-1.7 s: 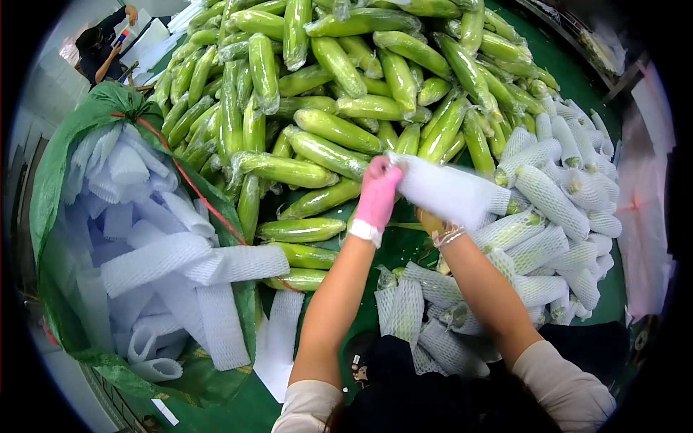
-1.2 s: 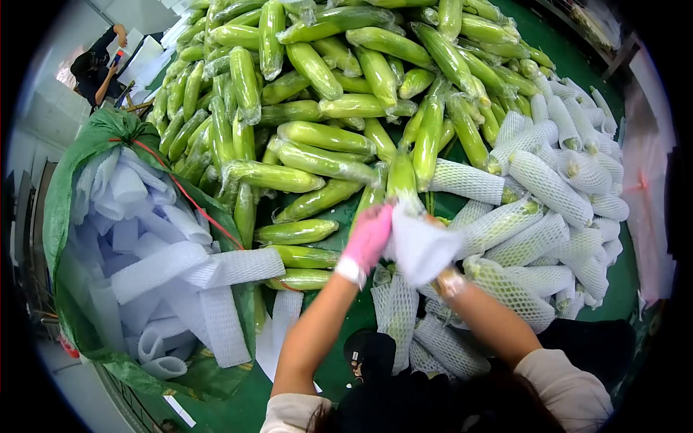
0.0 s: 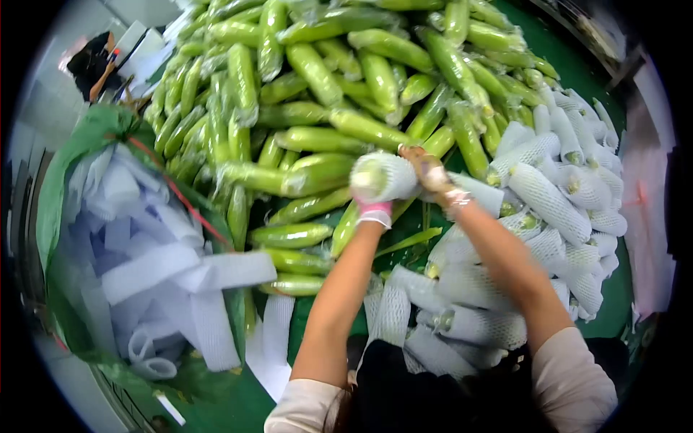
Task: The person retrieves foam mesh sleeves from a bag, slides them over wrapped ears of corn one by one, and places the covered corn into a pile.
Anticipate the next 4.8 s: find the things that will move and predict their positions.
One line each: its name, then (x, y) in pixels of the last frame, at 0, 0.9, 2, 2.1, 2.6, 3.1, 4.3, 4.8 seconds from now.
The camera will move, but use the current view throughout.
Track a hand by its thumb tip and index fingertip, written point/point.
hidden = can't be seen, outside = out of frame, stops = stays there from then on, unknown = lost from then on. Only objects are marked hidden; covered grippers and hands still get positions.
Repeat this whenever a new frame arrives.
white foam mesh sleeve: (387, 178) (362, 372) hidden hidden hidden hidden hidden hidden
white foam mesh sleeve: (277, 325) (320, 306) (410, 250) (395, 277) (395, 251) (441, 360) hidden hidden
white foam mesh sleeve: hidden hidden hidden hidden hidden hidden (393, 225) (343, 248)
wrapped ear of corn: (379, 176) (356, 370) hidden hidden hidden hidden hidden hidden
wrapped ear of corn: (397, 203) (397, 203) (387, 207) (383, 252) (397, 251) (436, 362) hidden hidden
wrapped ear of corn: (346, 227) (346, 227) (346, 227) (346, 227) (346, 227) (346, 227) (346, 227) (359, 212)
left hand: (383, 167)/(378, 164) (312, 310)/(316, 300) (390, 232)/(390, 240) (381, 263)/(397, 261) (368, 241)/(363, 250) (321, 295)/(312, 284) (348, 205)/(351, 203) (364, 244)/(364, 237)
right hand: (403, 154)/(404, 156) (317, 303)/(318, 274) (405, 243)/(399, 237) (404, 247)/(400, 247) (400, 225)/(394, 225) (440, 359)/(425, 337) (362, 218)/(359, 213) (382, 234)/(376, 233)

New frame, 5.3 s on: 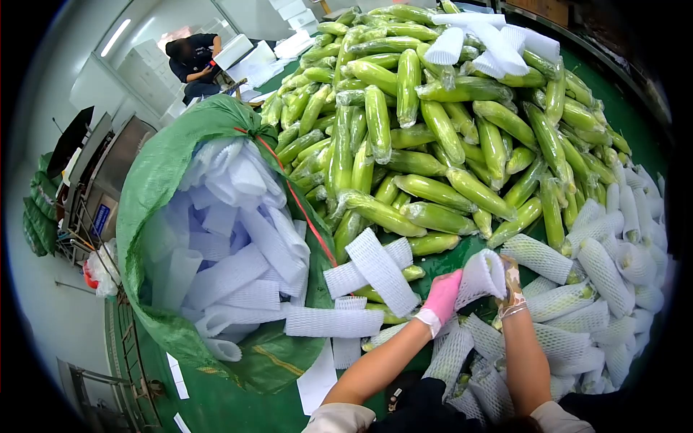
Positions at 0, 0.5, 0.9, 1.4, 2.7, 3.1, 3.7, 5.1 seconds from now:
white foam mesh sleeve: (480, 278) (485, 348) (435, 397) (435, 397) hidden hidden hidden hidden
white foam mesh sleeve: (381, 271) (381, 271) (384, 276) (446, 288) (490, 236) (475, 370) (490, 378) hidden
white foam mesh sleeve: (361, 271) (361, 271) (361, 271) (361, 271) (361, 271) (361, 271) (413, 295) (453, 295)
white foam mesh sleeve: (334, 322) (334, 322) (334, 322) (334, 322) (334, 322) (334, 322) (364, 344) (393, 297)
wrapped ear of corn: (476, 281) (487, 349) (435, 397) (435, 397) hidden hidden hidden hidden
wrapped ear of corn: (437, 218) (437, 218) (437, 218) (437, 218) (493, 230) (472, 371) (486, 377) hidden
left hand: (465, 279)/(467, 278) (454, 309)/(453, 295) (385, 278)/(375, 270) (421, 243)/(428, 237) (469, 235)/(465, 238) (403, 270)/(397, 253) (405, 298)/(398, 293) (431, 265)/(442, 264)
right hand: (484, 262)/(481, 267) (476, 336)/(471, 317) (420, 371)/(417, 345) (429, 247)/(428, 242) (493, 246)/(494, 240) (503, 384)/(507, 371) (419, 276)/(432, 257) (443, 276)/(447, 275)

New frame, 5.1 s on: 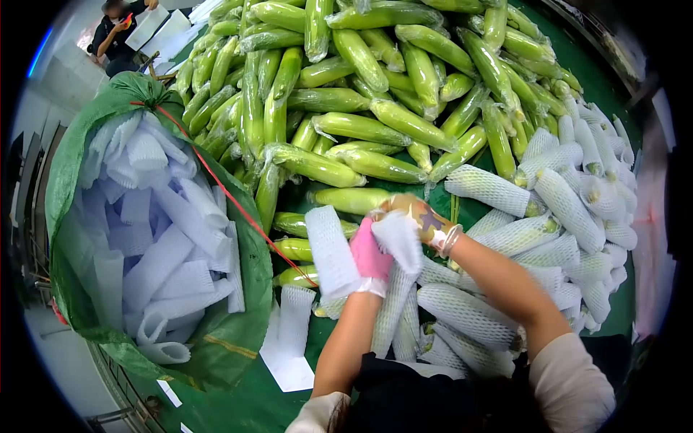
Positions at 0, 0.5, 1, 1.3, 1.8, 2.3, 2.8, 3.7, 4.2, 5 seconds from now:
white foam mesh sleeve: (398, 240) (421, 238) (386, 220) (422, 233) (445, 321) hidden hidden hidden hidden hidden
white foam mesh sleeve: (331, 251) (312, 287) (312, 287) (312, 287) (312, 278) (353, 226) (382, 128) (454, 162) (444, 153) (470, 342)
wrapped ear of corn: (353, 200) (351, 208) (377, 209) (427, 237) (440, 324) hidden hidden hidden hidden hidden
wrapped ear of corn: (381, 166) (381, 166) (381, 166) (381, 166) (381, 166) (381, 166) (381, 166) (431, 169) (443, 165) (466, 342)
left hand: (366, 210)/(379, 207) (368, 211)/(372, 214) (357, 204)/(367, 198) (383, 202)/(378, 214) (329, 265)/(312, 256) (330, 180)/(343, 172) (356, 144)/(356, 141) (416, 168)/(418, 170) (411, 158)/(413, 160) (404, 302)/(402, 283)
right hand: (382, 220)/(386, 219) (396, 216)/(396, 217) (370, 175)/(378, 184) (417, 207)/(414, 190) (487, 364)/(475, 355) (359, 173)/(361, 166) (389, 145)/(383, 151) (439, 177)/(438, 167) (453, 159)/(448, 164) (520, 344)/(511, 338)

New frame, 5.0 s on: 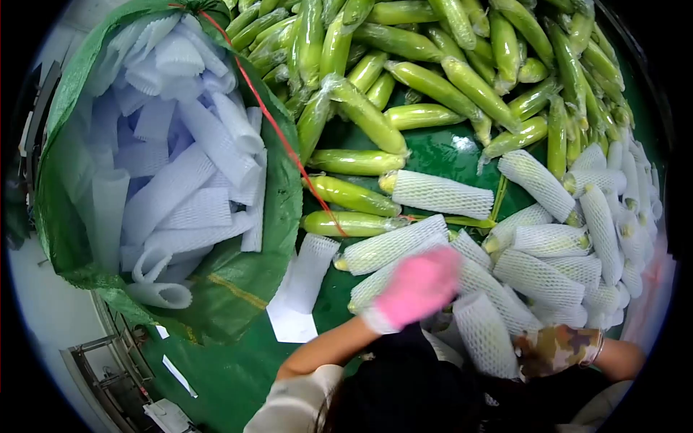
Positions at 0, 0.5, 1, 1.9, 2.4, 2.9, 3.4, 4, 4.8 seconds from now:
white foam mesh sleeve: (311, 273) (326, 303) (334, 242) (294, 218) (387, 197) (369, 201) (549, 328) hidden hidden
wrapped ear of corn: (353, 224) (353, 224) (353, 224) (364, 225) (397, 193) (361, 196) (545, 321) hidden hidden
red plastic string: (279, 135) (279, 135) (279, 135) (279, 135) (279, 135) (279, 135) (279, 135) (213, 95) (230, 109)
left hand: (444, 278)/(448, 256) (310, 270)/(313, 258) (285, 220)/(288, 204) (315, 233)/(314, 214) (375, 192)/(379, 187) (376, 223)/(369, 206) (268, 189)/(240, 156) (194, 172)/(177, 146) (285, 230)/(278, 200)
right hand: (536, 350)/(528, 342) (313, 269)/(310, 241) (314, 206)/(313, 211) (316, 235)/(327, 235) (406, 163)/(403, 167) (391, 230)/(399, 196) (550, 344)/(564, 295) (251, 134)/(259, 109) (259, 141)/(258, 104)

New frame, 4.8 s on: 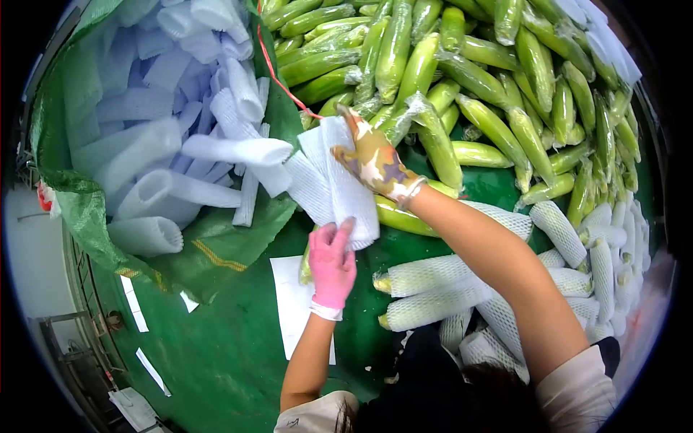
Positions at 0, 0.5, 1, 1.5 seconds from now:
white foam mesh sleeve: (351, 184) (451, 252) (409, 91) (514, 217)
white foam mesh sleeve: (306, 189) (317, 202) stops
white foam mesh sleeve: (316, 157) (338, 185) stops
wrapped ear of corn: (435, 143) (435, 143) (435, 143) (509, 225)
left hand: (340, 252)/(343, 219) (425, 175)/(419, 166) (406, 81)/(391, 78) (492, 189)/(489, 191)
right hand: (337, 147)/(345, 104) (429, 176)/(424, 175) (426, 89)/(427, 102) (516, 184)/(521, 197)

